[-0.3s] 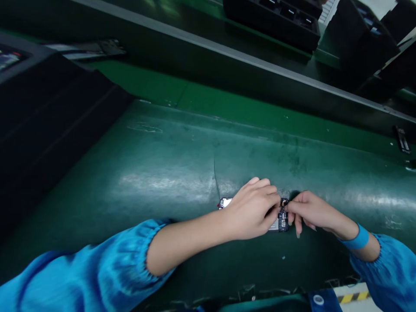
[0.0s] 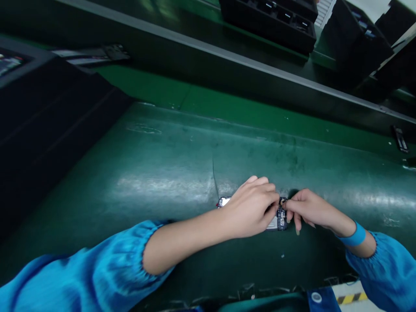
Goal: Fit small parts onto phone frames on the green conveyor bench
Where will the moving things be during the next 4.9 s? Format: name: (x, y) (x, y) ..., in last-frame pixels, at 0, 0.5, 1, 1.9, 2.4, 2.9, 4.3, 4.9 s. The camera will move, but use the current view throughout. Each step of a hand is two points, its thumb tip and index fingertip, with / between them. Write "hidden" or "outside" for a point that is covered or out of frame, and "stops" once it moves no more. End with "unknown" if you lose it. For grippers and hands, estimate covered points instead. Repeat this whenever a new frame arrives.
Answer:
thin black pry stick: hidden hidden hidden (297, 198) (297, 199) (292, 191) stops
left hand: (277, 205)/(271, 212) (278, 200)/(275, 204) (279, 200)/(278, 196) (273, 231)/(283, 204) (274, 233)/(282, 204) (277, 230)/(281, 204) (241, 199)/(242, 205) (243, 198)/(243, 207)
right hand: (284, 207)/(287, 222) (284, 207)/(288, 222) (296, 194)/(293, 209) (290, 196)/(299, 212) (289, 194)/(297, 211) (283, 200)/(295, 216) (283, 203)/(288, 217) (283, 203)/(288, 215)

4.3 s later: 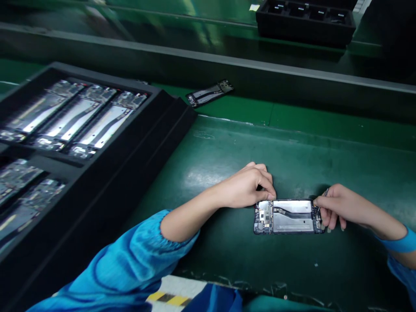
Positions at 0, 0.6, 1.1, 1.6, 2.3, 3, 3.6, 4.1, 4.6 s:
black and silver phone frame: (289, 217) (290, 217) (292, 218) (297, 226) (339, 236) (337, 232) (350, 107) stops
black and silver phone frame: (210, 93) (210, 93) (210, 93) (210, 93) (210, 93) (210, 93) (231, 96) (240, 106) (286, 206)
left hand: (275, 197)/(276, 203) (277, 196)/(277, 204) (300, 191)/(302, 201) (306, 198)/(307, 199) (313, 200)/(312, 201) (315, 201)/(315, 203) (254, 115)/(242, 95) (251, 127)/(232, 92) (291, 187)/(294, 164)
right hand: (316, 207)/(322, 221) (316, 206)/(322, 220) (318, 205)/(321, 219) (316, 203)/(320, 217) (321, 198)/(315, 206) (323, 199)/(324, 212) unknown

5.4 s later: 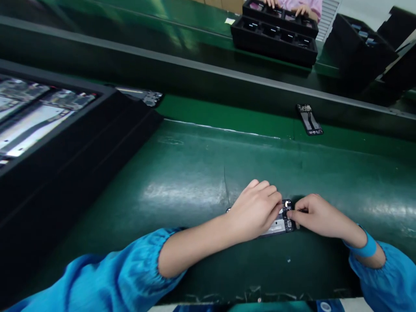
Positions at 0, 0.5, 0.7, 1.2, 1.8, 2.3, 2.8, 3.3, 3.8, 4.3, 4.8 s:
black and silver phone frame: (263, 218) (258, 217) (259, 218) (260, 219) (259, 219) (259, 218) (259, 218) (259, 219) (257, 220) (256, 224) (258, 224)
thin black pry stick: hidden hidden hidden hidden hidden hidden (300, 203) (298, 195) (294, 193) stops
left hand: (280, 205)/(276, 209) (282, 209)/(277, 214) (282, 209)/(277, 215) (281, 207)/(276, 212) (283, 201)/(280, 203) (280, 238)/(286, 209) (280, 237)/(288, 207) (279, 236)/(285, 207) (273, 231)/(278, 210) (246, 205)/(248, 213) (248, 204)/(250, 211)
right hand: (286, 213)/(300, 227) (287, 211)/(294, 226) (290, 210)/(293, 225) (289, 207)/(293, 217) (290, 207)/(298, 217) (303, 200)/(297, 207) (291, 199)/(298, 215) (291, 190)/(299, 209) (289, 206)/(293, 220) stops

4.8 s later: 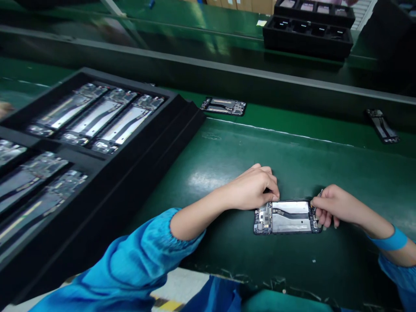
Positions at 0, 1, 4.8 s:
left hand: (275, 197)/(277, 204) (300, 199)/(298, 200) unknown
right hand: (313, 206)/(317, 219) (335, 184)/(322, 187) unknown

